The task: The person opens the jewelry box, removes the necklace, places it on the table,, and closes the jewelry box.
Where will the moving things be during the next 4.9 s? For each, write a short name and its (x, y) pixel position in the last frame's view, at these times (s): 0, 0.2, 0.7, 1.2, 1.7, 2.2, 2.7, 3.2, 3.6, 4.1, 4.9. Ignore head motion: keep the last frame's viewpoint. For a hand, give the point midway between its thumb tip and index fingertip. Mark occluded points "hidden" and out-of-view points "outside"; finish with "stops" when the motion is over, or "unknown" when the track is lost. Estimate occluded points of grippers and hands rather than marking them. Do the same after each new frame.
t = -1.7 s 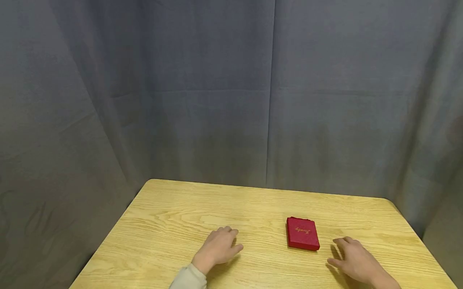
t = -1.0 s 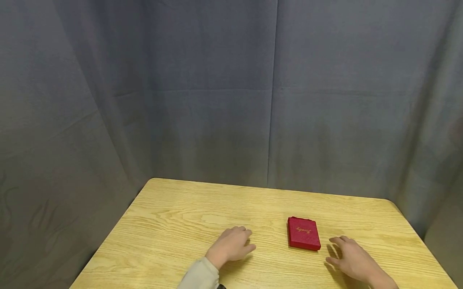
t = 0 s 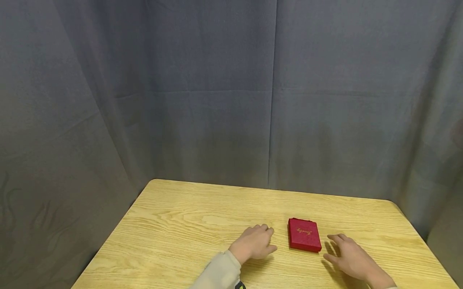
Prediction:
red jewelry box lid with gold lettering: (305, 234) (305, 234) (305, 234) (306, 234) (306, 234) (305, 234) (304, 235) (303, 237) (302, 237) (300, 239) (297, 242)
left hand: (273, 235) (277, 231) (290, 227) unknown
right hand: (320, 240) (318, 239) (314, 234) (310, 231) (308, 232) (308, 232) (308, 233) (307, 235) (306, 236) (305, 238) (302, 241)

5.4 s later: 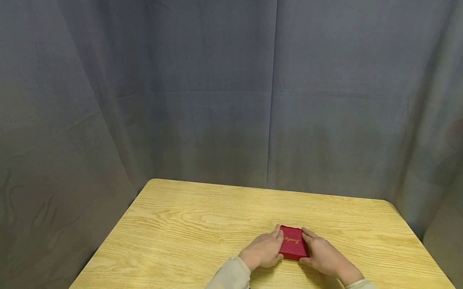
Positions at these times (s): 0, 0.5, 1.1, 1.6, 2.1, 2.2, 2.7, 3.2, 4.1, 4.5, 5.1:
red jewelry box lid with gold lettering: (292, 242) (290, 242) (286, 242) (284, 242) (281, 243) (280, 243) (278, 243) (274, 243) (270, 244) stops
right hand: (297, 240) (295, 240) (291, 240) (289, 240) (286, 241) (286, 241) (283, 241) (280, 241) (275, 242) stops

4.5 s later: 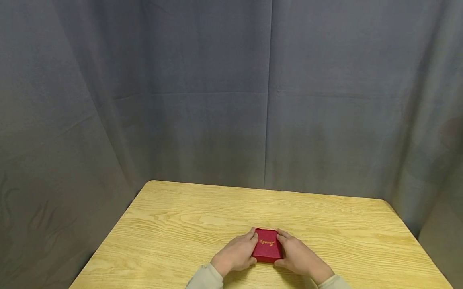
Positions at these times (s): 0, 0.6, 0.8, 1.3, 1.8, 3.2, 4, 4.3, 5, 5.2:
left hand: (258, 241) (256, 242) (255, 242) (255, 242) (253, 236) (252, 240) (253, 237) (253, 235) (255, 233) (256, 231)
right hand: (272, 242) (270, 243) (270, 243) (269, 243) (268, 240) (266, 240) (268, 238) (268, 236) (269, 234) (270, 233)

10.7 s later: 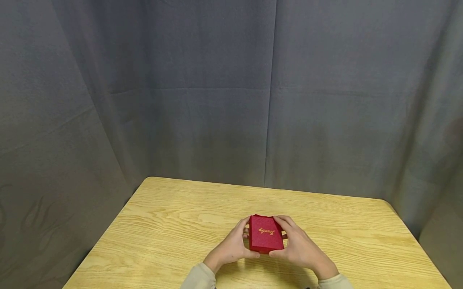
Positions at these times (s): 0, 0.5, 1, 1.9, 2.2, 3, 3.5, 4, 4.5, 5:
red jewelry box lid with gold lettering: (266, 233) (267, 232) (268, 233) (276, 236) (280, 235) (286, 235) (293, 235) (299, 238) (305, 240) (312, 243)
red jewelry box base with black insert: hidden (264, 240) (263, 238) (262, 238) (263, 238) (262, 239) (260, 237) (257, 238) (255, 240) (253, 242)
left hand: (257, 228) (256, 228) (257, 228) (257, 231) (257, 231) (255, 231) (253, 229) (251, 230) (249, 232) (247, 234)
right hand: (269, 229) (269, 228) (270, 229) (277, 232) (281, 232) (287, 231) (293, 231) (300, 234) (304, 236) (311, 239)

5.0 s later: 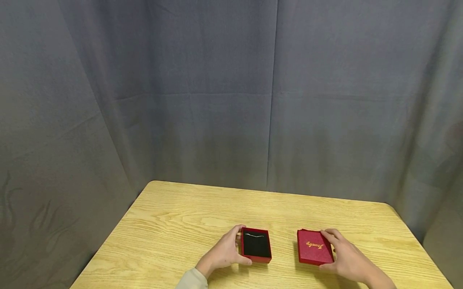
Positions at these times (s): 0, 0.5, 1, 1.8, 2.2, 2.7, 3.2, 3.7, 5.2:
red jewelry box lid with gold lettering: (315, 246) (321, 250) (324, 253) (325, 254) stops
left hand: (249, 237) (249, 238) (248, 239) (248, 242) stops
right hand: (313, 242) (320, 245) (323, 248) (324, 250) (325, 251) (325, 252) (325, 252) (326, 252) (292, 241)

